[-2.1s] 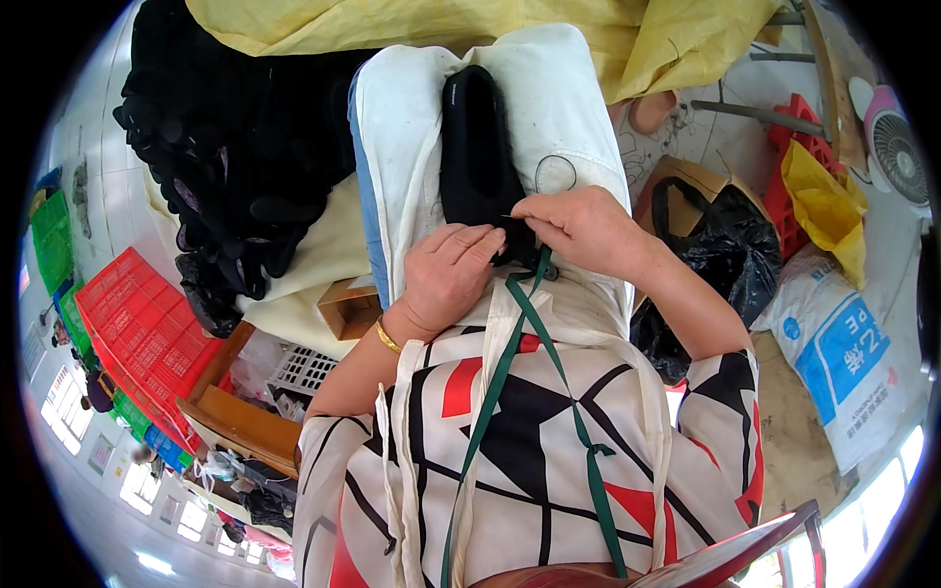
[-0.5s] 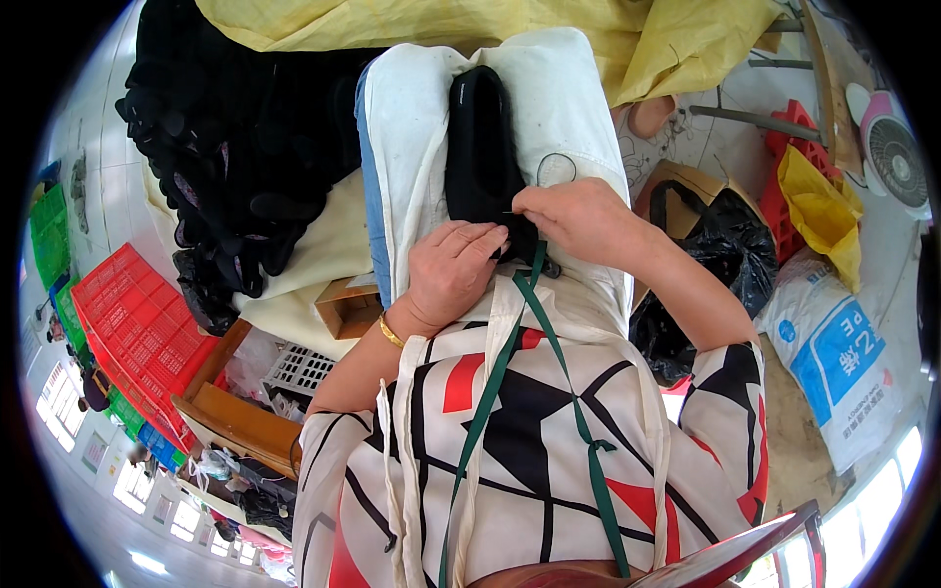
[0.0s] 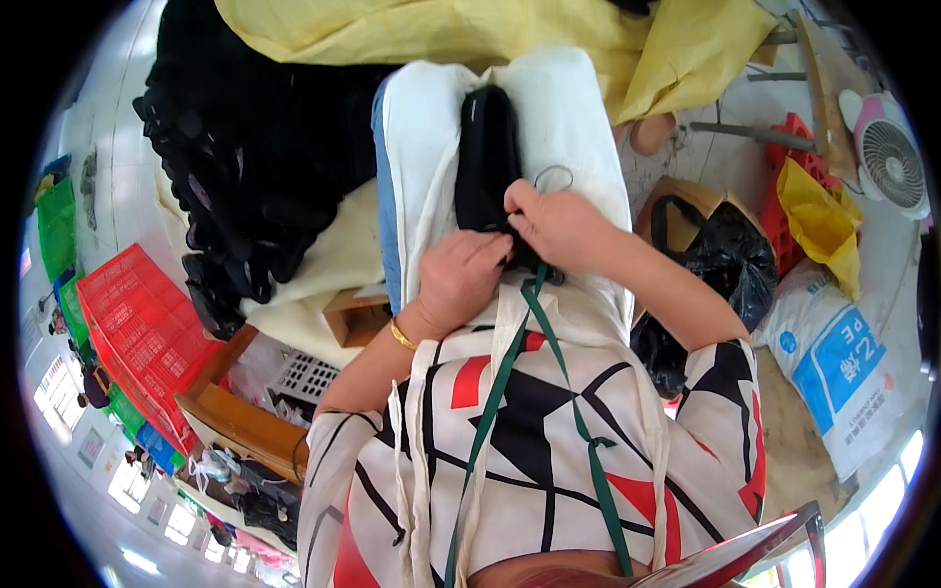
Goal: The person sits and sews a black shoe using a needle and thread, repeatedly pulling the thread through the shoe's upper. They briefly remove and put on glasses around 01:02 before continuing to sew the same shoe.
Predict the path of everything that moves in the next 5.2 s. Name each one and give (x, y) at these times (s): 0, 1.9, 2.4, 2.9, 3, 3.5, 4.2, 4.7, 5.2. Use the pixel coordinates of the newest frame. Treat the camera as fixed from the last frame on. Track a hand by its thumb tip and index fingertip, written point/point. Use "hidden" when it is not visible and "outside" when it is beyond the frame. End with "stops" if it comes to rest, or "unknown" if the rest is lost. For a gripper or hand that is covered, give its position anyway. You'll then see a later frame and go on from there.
black cloth shoe: (488, 173) (494, 173) (493, 172) (493, 172) (492, 172) (490, 169) (499, 140) (498, 175) (494, 173)
needle with black thread: (509, 222) (515, 230) (512, 231) (508, 231) (509, 232) (501, 224) (447, 174) (575, 85) (537, 175)
left hand: (499, 256)/(509, 241) (491, 240)/(494, 227) (487, 241)/(495, 228) (483, 244)/(494, 229) (482, 247)/(493, 232) (489, 251)/(505, 234) (496, 246)/(513, 238) (492, 248)/(500, 230) (498, 244)/(503, 228)
right hand: (515, 220)/(516, 207) (540, 238)/(531, 229) (539, 240)/(531, 231) (527, 249)/(530, 237) (526, 249)/(530, 235) (512, 216)/(516, 216) (445, 179)/(454, 176) (591, 64)/(572, 83) (547, 203)/(538, 190)

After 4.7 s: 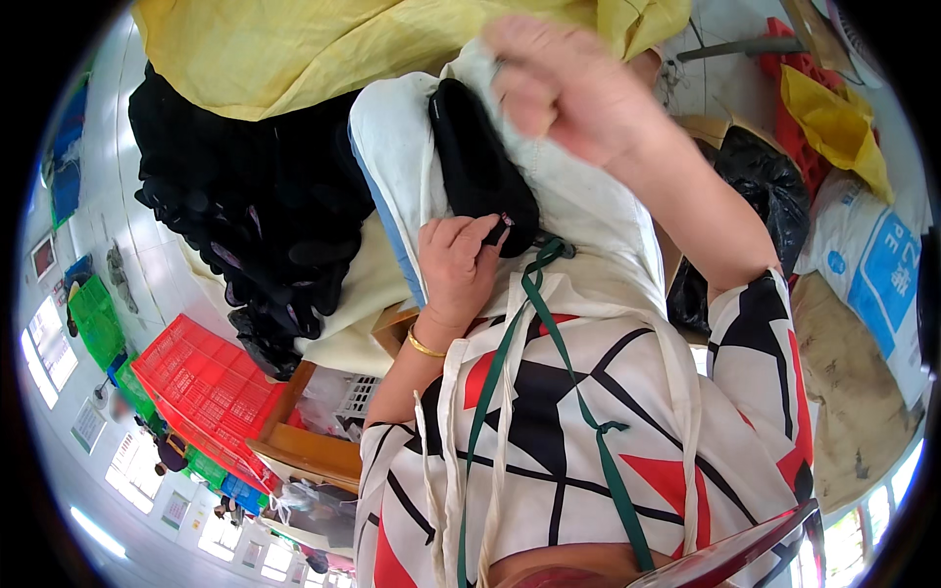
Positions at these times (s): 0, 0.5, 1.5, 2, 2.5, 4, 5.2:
black cloth shoe: (479, 166) (475, 165) (469, 171) (463, 159) (427, 214) (430, 217) (426, 207)
needle with black thread: (493, 59) (512, 156) (474, 141) (509, 153) (536, 178) (411, 162) hidden
left hand: (496, 238)/(496, 220) (500, 234)/(498, 217) (499, 216)/(490, 210) (469, 229)/(455, 224) (362, 162)/(364, 142) (418, 211)/(408, 209) (411, 202)/(420, 206)
right hand: (499, 31)/(490, 57) (531, 181)/(517, 171) (479, 142)/(499, 148) (517, 145)/(537, 146) (546, 182)/(565, 179) (434, 195)/(415, 184) (429, 207)/(445, 187)

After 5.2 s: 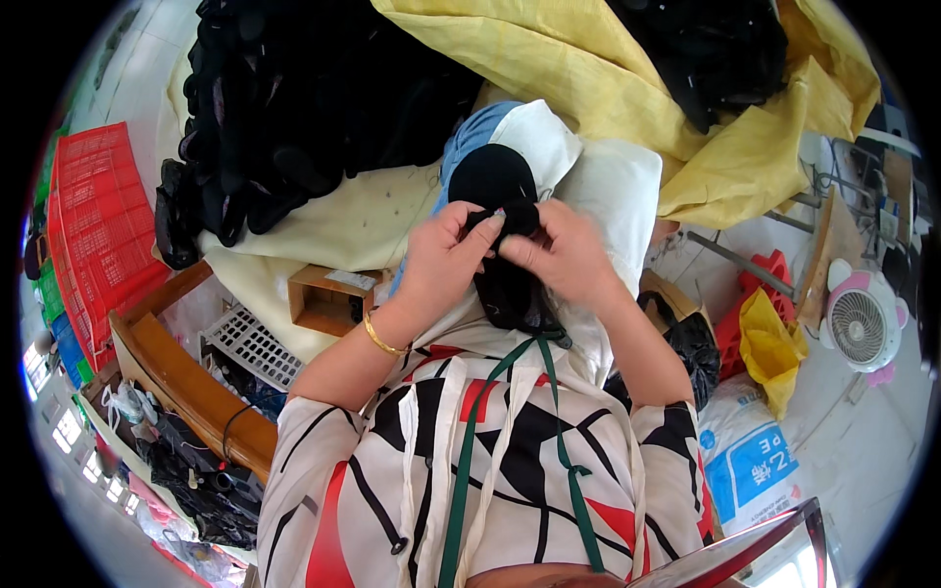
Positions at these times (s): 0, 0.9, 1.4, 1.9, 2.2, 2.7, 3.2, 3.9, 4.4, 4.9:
black cloth shoe: (501, 235) (507, 235) (510, 239) (511, 248) (496, 238) (493, 246) (492, 242) (491, 249) (500, 256) (503, 241)
needle with black thread: hidden (553, 253) (594, 264) (631, 283) (522, 216) (494, 211) (494, 202) (500, 201) (492, 174) (715, 206)
left hand: (497, 222)/(494, 229) (481, 180)/(477, 199) (479, 197)/(479, 179) (513, 194)/(475, 188) (483, 186)/(467, 194) (483, 187)/(473, 196) (477, 184)/(477, 195) (479, 182)/(481, 193) (486, 183)/(484, 190) (488, 181)/(478, 192)
right hand: (509, 239)/(525, 231) (611, 216)/(610, 257) (612, 262)/(605, 255) (660, 286)/(657, 278) (531, 233)/(523, 231) (507, 223)/(505, 219) (508, 210)/(505, 207) (507, 209)/(513, 202) (503, 165)/(506, 169) (744, 202)/(738, 197)

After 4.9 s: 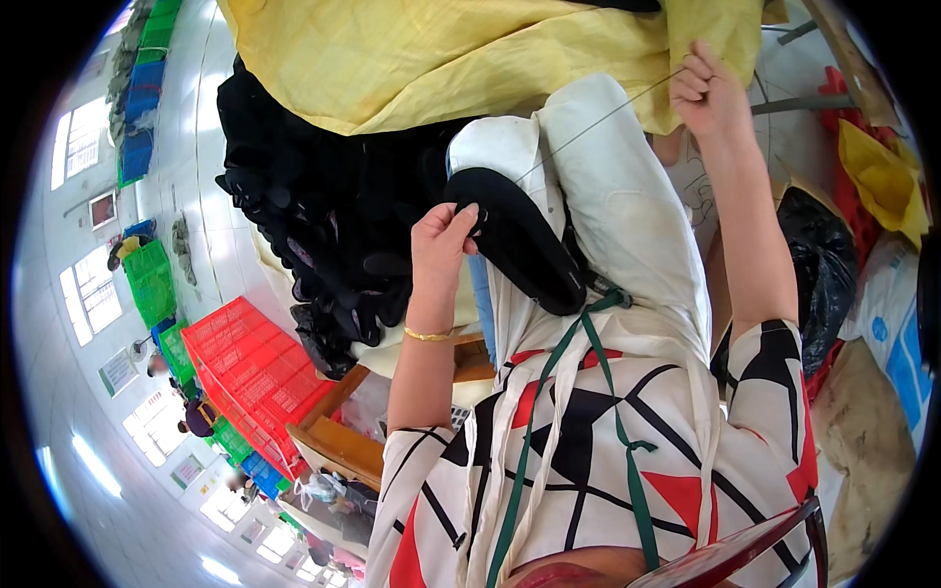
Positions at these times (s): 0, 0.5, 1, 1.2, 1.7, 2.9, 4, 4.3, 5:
black cloth shoe: (519, 241) (518, 239) (521, 253) (508, 258) (557, 290) (558, 286) (556, 283) stops
needle with black thread: (679, 71) (505, 161) (473, 148) (475, 151) (612, 219) (690, 265) (567, 236) (625, 224) (698, 232)
left hand: (473, 206)/(475, 217) (465, 213)/(462, 204) (490, 224)/(467, 199) (478, 214)/(472, 186) (560, 252)/(572, 224) (559, 256)/(548, 255) (562, 241)/(556, 239) (553, 234)/(554, 238) (562, 233)/(530, 237)
right hand: (697, 41)/(689, 42) (520, 181)/(509, 171) (467, 138)/(473, 166) (479, 142)/(489, 171) (609, 209)/(599, 229) (703, 264)/(696, 256) (581, 242)/(577, 237) (629, 206)/(622, 211) (715, 204)/(710, 211)

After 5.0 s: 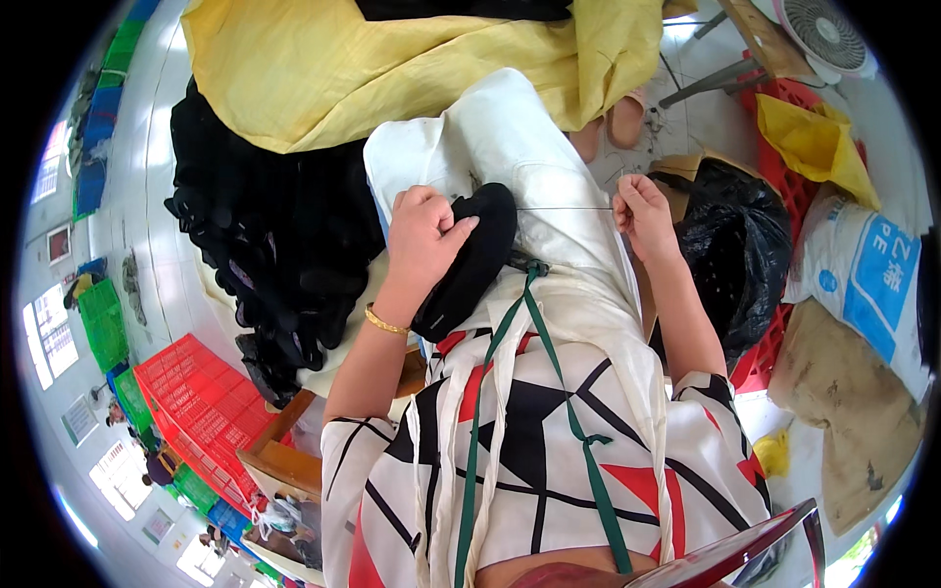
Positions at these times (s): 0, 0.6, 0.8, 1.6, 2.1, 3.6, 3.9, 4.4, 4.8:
needle with black thread: (610, 209) (712, 278) (643, 405) (471, 216) (597, 171) (549, 162) stops
small thread snips: (529, 265) (529, 265) (529, 265) (529, 265) (529, 265) (521, 265) (541, 245) (505, 218) (503, 215)
left hand: (471, 220)/(441, 226) (480, 208)/(459, 204) (498, 235)/(475, 240) (467, 220)/(469, 225) (471, 229)/(471, 228) (472, 202)/(468, 204) stops
right hand: (623, 179)/(620, 187) (752, 309)/(735, 274) (642, 407)/(633, 401) (486, 218)/(485, 213) (616, 142)/(613, 146) (524, 281)/(543, 265) (539, 251)/(531, 253) (503, 233)/(533, 228) (499, 227)/(528, 223)

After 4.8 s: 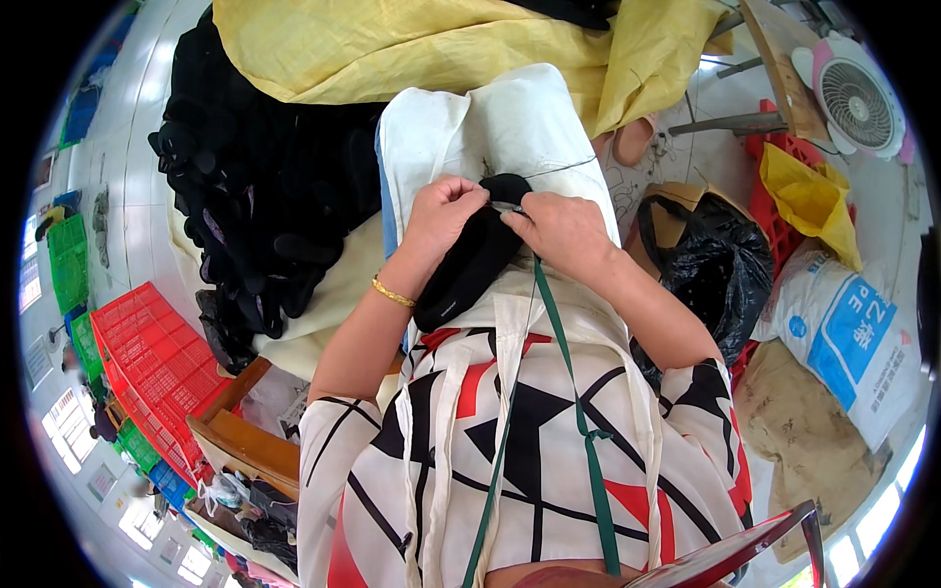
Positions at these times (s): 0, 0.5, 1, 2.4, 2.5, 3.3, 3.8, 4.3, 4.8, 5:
needle with black thread: (570, 165) (570, 165) (670, 172) outside outside hidden hidden hidden hidden hidden
small thread snips: (509, 209) (531, 247) (508, 260) stops
red-framed glasses: hidden hidden hidden hidden hidden (417, 92) (482, 104) (449, 98) (525, 89) (541, 108)
left hand: (482, 194)/(483, 196) (480, 215)/(475, 215) (485, 244)/(475, 244) (166, 553)/(110, 499) unknown
right hand: (509, 220)/(537, 222) (517, 232)/(532, 228) (709, 158)/(705, 166) outside outside (507, 56)/(486, 42) (558, 54)/(535, 51) (685, 135)/(680, 133) (585, 100)/(586, 105) (600, 106)/(602, 104)

